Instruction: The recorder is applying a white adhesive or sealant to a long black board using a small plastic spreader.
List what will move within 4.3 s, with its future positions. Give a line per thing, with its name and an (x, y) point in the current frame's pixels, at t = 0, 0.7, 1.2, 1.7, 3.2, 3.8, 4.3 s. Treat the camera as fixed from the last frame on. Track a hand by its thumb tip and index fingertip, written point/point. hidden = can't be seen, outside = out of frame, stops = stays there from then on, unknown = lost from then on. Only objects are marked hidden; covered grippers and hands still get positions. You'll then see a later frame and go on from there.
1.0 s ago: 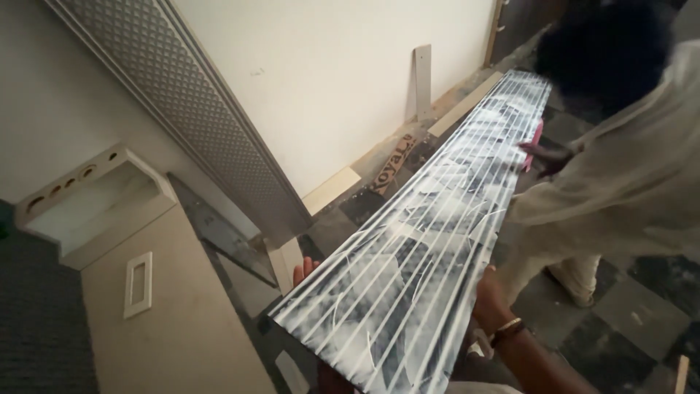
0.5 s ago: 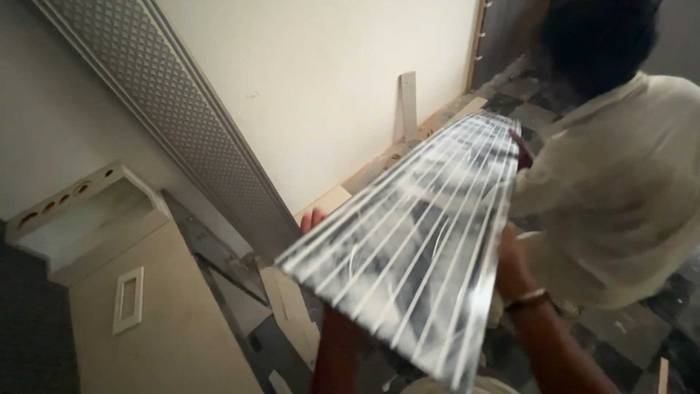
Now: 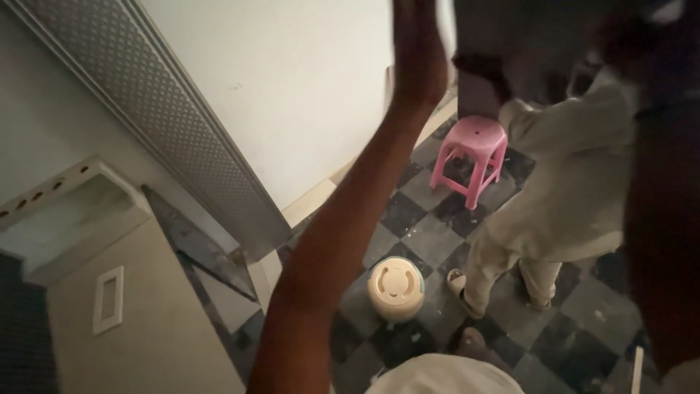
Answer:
left hand: outside (529, 83)/(522, 74) (646, 37)/(651, 30) outside outside outside outside
right hand: (586, 66)/(554, 74) (550, 95)/(541, 83) (675, 22)/(648, 30) outside outside outside outside

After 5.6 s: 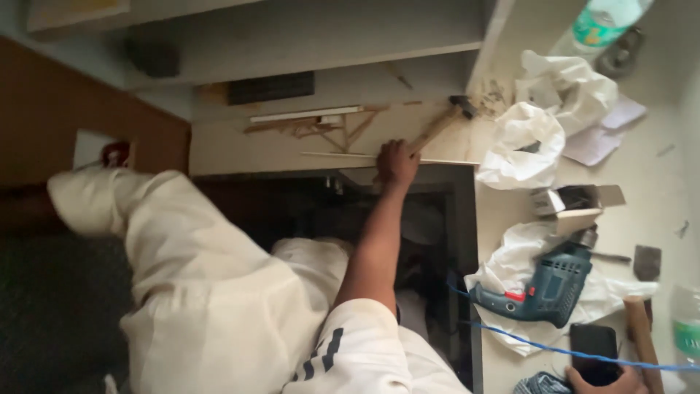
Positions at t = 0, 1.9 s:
wooden-handled hammer: (433, 130) (439, 230)
left hand: (418, 153)/(405, 143) (274, 157)/(259, 160)
right hand: (569, 365)/(616, 362) (459, 275)/(463, 259)

